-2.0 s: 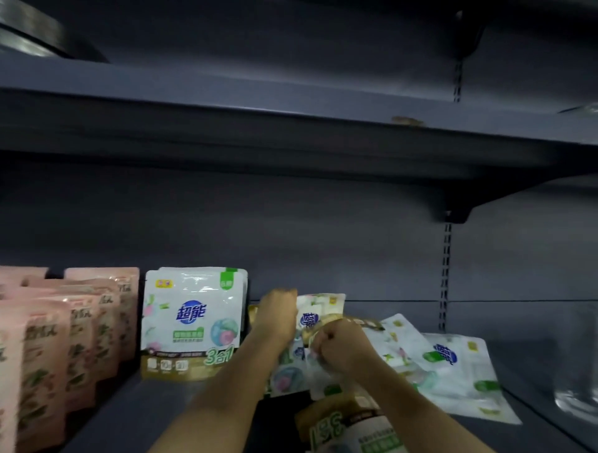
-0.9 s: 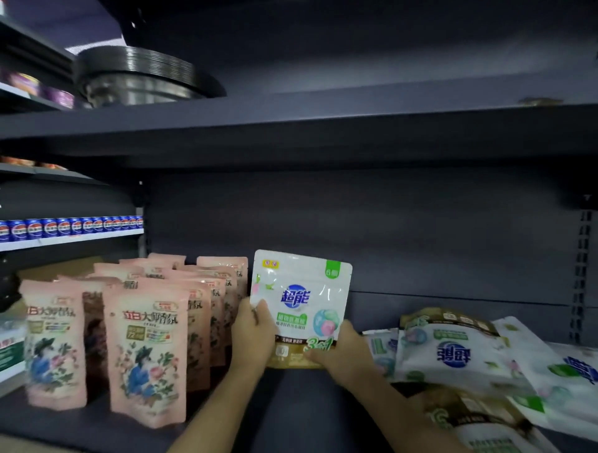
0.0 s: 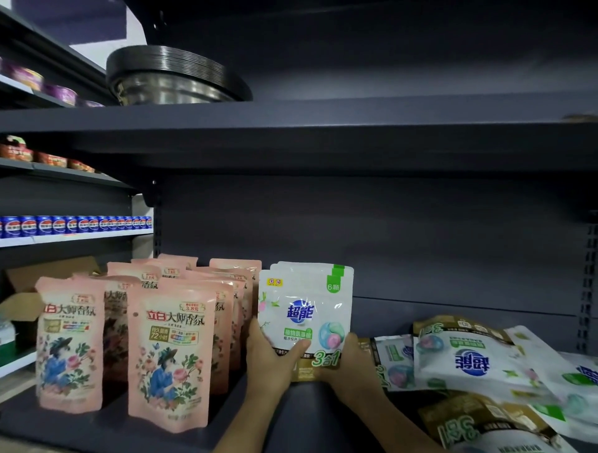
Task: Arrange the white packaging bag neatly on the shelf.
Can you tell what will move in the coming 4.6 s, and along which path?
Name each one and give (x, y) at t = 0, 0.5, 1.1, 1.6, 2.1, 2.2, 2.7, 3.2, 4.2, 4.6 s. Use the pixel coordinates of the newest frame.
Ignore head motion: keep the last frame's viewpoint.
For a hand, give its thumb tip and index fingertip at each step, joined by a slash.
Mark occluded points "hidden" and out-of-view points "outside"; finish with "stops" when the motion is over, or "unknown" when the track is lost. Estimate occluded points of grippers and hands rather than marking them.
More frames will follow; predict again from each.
white detergent pouch: (304, 325) (304, 329) (361, 337) stops
white detergent pouch: (491, 432) (491, 432) outside outside (447, 269) (433, 257) (385, 287) (307, 349) (300, 346) (299, 343)
white detergent pouch: (469, 360) (469, 360) (457, 356) (462, 363) (458, 363) (469, 358) (469, 358) (469, 358) (469, 358) (482, 361)
left hand: (309, 346)/(274, 312) (311, 337)/(250, 312) (489, 414)/(451, 398) (457, 408)/(442, 405) (374, 269)/(368, 287) (379, 272)/(385, 294) (358, 325)/(299, 296) (301, 386)/(281, 337) (314, 380)/(249, 337) (419, 338)/(396, 304)
right hand: (319, 371)/(336, 343) (348, 353)/(358, 331) (486, 345)/(475, 330) (483, 348)/(473, 349) (442, 349)/(425, 319) (414, 352)/(410, 288) (378, 333)/(371, 308) (326, 381)/(325, 352) (341, 390)/(361, 333) (427, 362)/(420, 332)

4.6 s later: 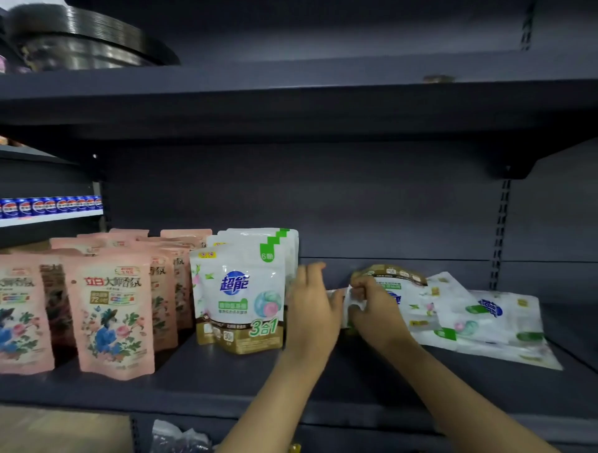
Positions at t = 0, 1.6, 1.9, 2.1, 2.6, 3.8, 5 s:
white detergent pouch: (400, 301) (415, 294) (386, 276) (361, 282) (247, 313) (222, 314) (222, 314)
white detergent pouch: (344, 306) (344, 306) (344, 306) (344, 306) (344, 306) (320, 335) (344, 265)
left hand: (339, 284)/(322, 257) (373, 304)/(374, 287) (350, 297)/(350, 276) (323, 310)/(326, 288) (220, 342)/(215, 319) (268, 349)/(250, 309) (346, 294)/(343, 288)

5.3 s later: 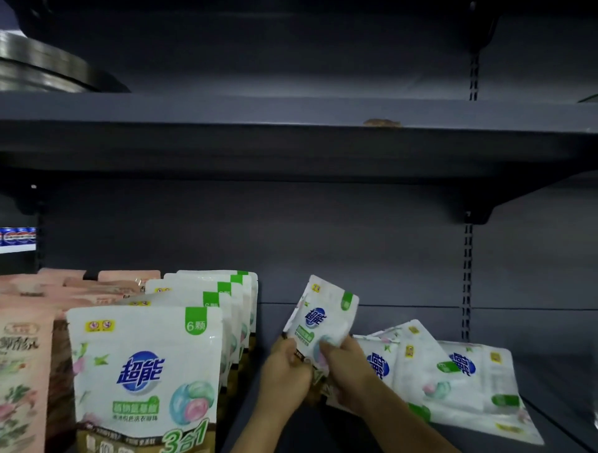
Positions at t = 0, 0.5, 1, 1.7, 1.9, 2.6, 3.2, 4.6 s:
white detergent pouch: (320, 325) (332, 294) (315, 303) (317, 312) (317, 310) (315, 312) (309, 306) (309, 306)
white detergent pouch: (381, 372) (363, 385) (364, 389) (365, 395) (365, 395) (365, 395) (399, 428) (312, 329)
left hand: (310, 362)/(316, 346) (343, 367)/(325, 358) unknown
right hand: (317, 343)/(312, 333) (348, 299)/(338, 292) (320, 308)/(317, 303) (316, 349)/(314, 330) (324, 349)/(324, 329) (331, 346)/(335, 334) (388, 335)/(386, 329) (326, 358)/(345, 336)

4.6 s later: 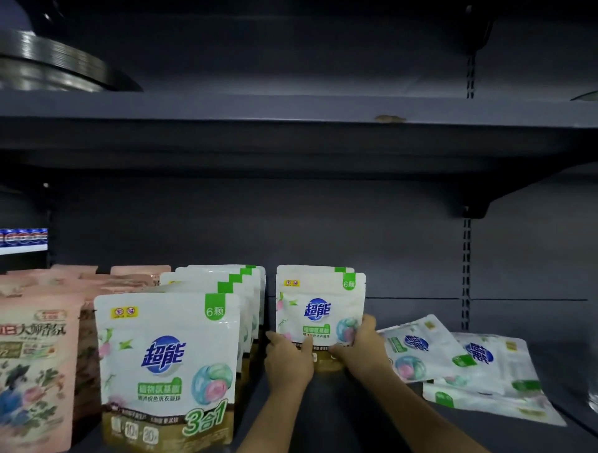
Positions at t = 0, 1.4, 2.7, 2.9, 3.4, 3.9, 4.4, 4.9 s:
white detergent pouch: (320, 319) (314, 272) (314, 272) (314, 272) (314, 272) hidden hidden hidden
white detergent pouch: (419, 350) (418, 350) (325, 334) (319, 331) (314, 325) (306, 322) stops
white detergent pouch: (491, 362) (491, 362) (491, 362) (491, 362) (491, 362) (491, 362) (478, 365) (490, 341)
left hand: (307, 336)/(271, 332) (400, 370)/(398, 357) (306, 355)/(285, 338) (300, 355)/(274, 336) (300, 352)/(268, 330) (346, 337)/(331, 307) (425, 392)/(433, 346) (442, 368)/(443, 346)
right hand: (333, 347)/(351, 326) (454, 371)/(450, 387) (321, 382)/(362, 337) (316, 378)/(364, 330) (324, 374)/(352, 333) (389, 361)/(397, 344) (513, 396)/(496, 395) (467, 347)/(466, 364)

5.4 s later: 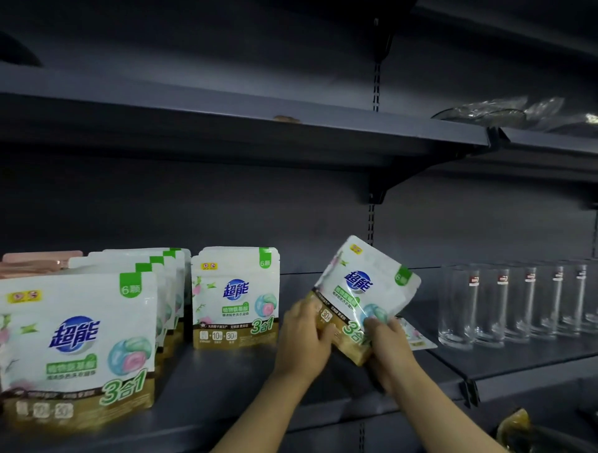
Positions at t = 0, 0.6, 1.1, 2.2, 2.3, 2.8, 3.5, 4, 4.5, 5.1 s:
white detergent pouch: (363, 297) (269, 305) (245, 309) (235, 308) (235, 307) (236, 307) (222, 305) stops
white detergent pouch: (414, 336) (414, 336) (414, 336) (414, 336) (414, 336) (414, 336) (384, 332) (398, 327) (356, 300) (305, 289)
left hand: (335, 317)/(321, 298) (253, 337)/(223, 312) (230, 341)/(205, 321) (230, 335)/(182, 296) (237, 336)/(187, 298) (242, 344)/(182, 319) (365, 332)/(351, 325) (361, 333)/(357, 331) (340, 259)/(357, 255) (279, 293)/(236, 254)
right hand: (364, 325)/(357, 313) (272, 344)/(296, 319) (240, 354)/(281, 304) (271, 348)/(300, 310) (280, 347)/(307, 309) (298, 355)/(313, 326) (401, 344)/(398, 328) (405, 351)/(399, 360) (362, 312)/(391, 258) (317, 324)/(315, 308)

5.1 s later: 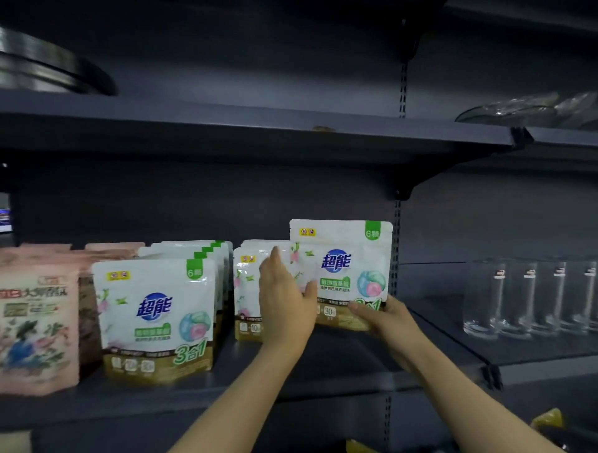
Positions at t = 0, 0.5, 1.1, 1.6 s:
white detergent pouch: (340, 274) (282, 304) (277, 304) (275, 305)
left hand: (316, 279)/(277, 245) (264, 336)/(246, 327) (256, 335)/(242, 328) (253, 338)/(228, 325)
right hand: (348, 308)/(346, 294) (296, 334)/(313, 317) (280, 347)/(300, 311) (283, 351)/(303, 312)

